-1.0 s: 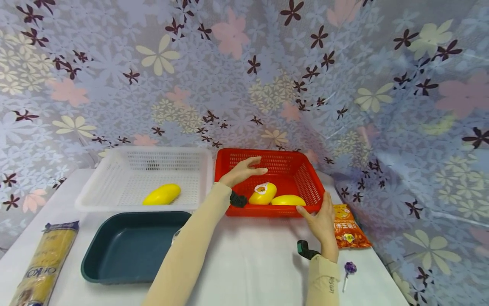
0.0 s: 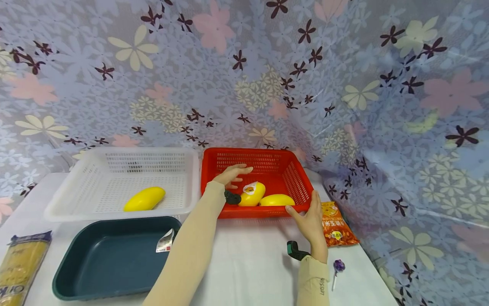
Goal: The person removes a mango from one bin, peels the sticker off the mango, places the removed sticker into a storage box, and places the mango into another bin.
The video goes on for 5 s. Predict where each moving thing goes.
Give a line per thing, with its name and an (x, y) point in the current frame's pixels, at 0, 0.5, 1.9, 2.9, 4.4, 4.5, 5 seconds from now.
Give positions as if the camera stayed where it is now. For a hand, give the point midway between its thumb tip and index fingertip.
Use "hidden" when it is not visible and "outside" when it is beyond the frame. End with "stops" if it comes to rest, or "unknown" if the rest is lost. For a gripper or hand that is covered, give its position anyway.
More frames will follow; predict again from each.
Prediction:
yellow mango: (252, 194) (252, 194) (255, 191) (251, 178) (232, 239) (229, 243) (221, 249)
white fruit sticker: (250, 188) (250, 188) (254, 184) (248, 171) (227, 234) (224, 239) (219, 243)
left hand: (256, 167) (261, 172) (265, 187) (262, 171) (243, 230) (240, 233) (233, 239)

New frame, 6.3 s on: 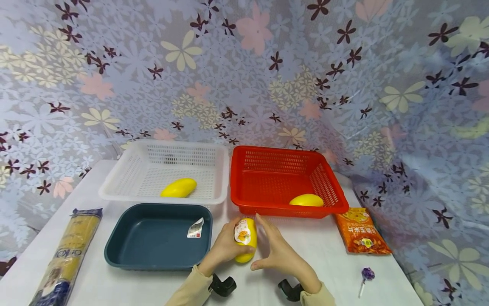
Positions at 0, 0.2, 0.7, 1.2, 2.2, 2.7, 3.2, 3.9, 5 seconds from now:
white fruit sticker: (242, 233) (245, 234) (250, 234) (248, 237) (246, 237) (247, 237) (246, 237) (246, 235) (235, 220)
left hand: (253, 233) (254, 234) (255, 233) (251, 230) (243, 222) (245, 222) (247, 224) (244, 216) (232, 210)
right hand: (259, 238) (257, 241) (255, 237) (251, 240) (251, 240) (251, 240) (251, 240) (251, 239) (248, 237)

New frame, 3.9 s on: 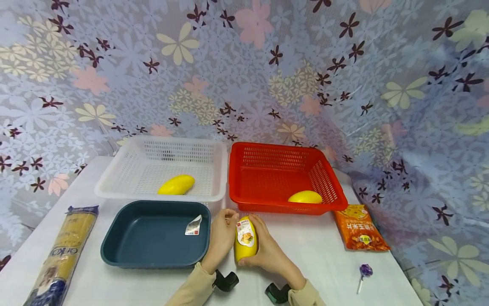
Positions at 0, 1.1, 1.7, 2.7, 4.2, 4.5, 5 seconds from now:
yellow mango: (246, 240) (244, 239) (244, 240) (244, 239) (244, 240) (244, 241) (231, 229)
white fruit sticker: (244, 233) (234, 218) (184, 226) (180, 226) stops
left hand: (243, 214) (231, 208) (185, 211) (188, 216) (116, 182) (123, 184) (123, 187)
right hand: (249, 237) (247, 235) (247, 235) (247, 235) (247, 235) (246, 236) (234, 224)

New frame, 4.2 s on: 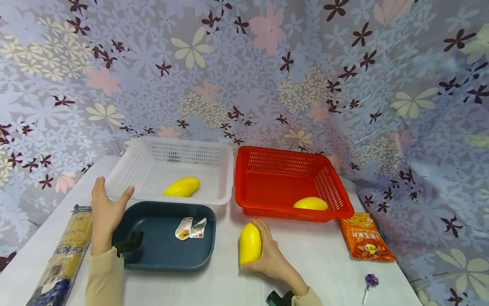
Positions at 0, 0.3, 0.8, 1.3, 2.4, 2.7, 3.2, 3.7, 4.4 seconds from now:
yellow mango: (250, 245) (250, 245) (238, 233) (226, 175) (197, 176) (193, 185) (192, 189) (196, 190) (196, 190)
right hand: (252, 240) (252, 241) (240, 228) (231, 170) (204, 168) (201, 177) (203, 178) (203, 172) (217, 168)

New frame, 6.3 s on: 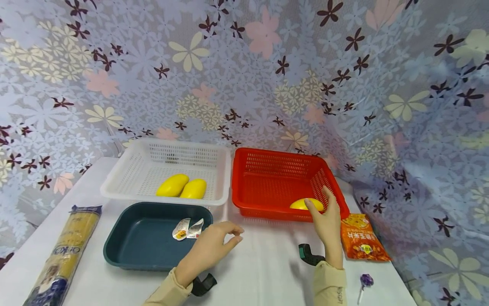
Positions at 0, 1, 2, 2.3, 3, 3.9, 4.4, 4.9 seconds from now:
left hand: (248, 235) (288, 214) (329, 176) (329, 173) (315, 174) (319, 191) (323, 199) (319, 207)
right hand: (319, 192) (336, 205) stops

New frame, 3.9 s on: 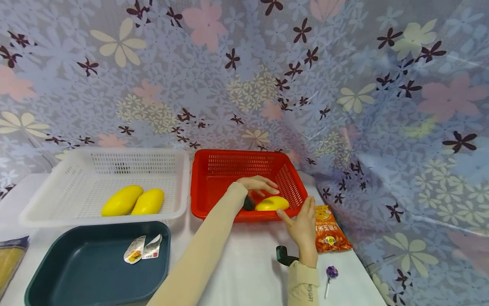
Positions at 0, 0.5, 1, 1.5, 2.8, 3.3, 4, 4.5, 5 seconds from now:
yellow mango: (272, 204) (272, 205) (272, 206) (266, 194) (250, 213) (235, 238) (217, 257) (216, 267) (211, 260)
left hand: (283, 189) (287, 196) (284, 205) (278, 188) (259, 209) (247, 239) (231, 256) (224, 251) (212, 243)

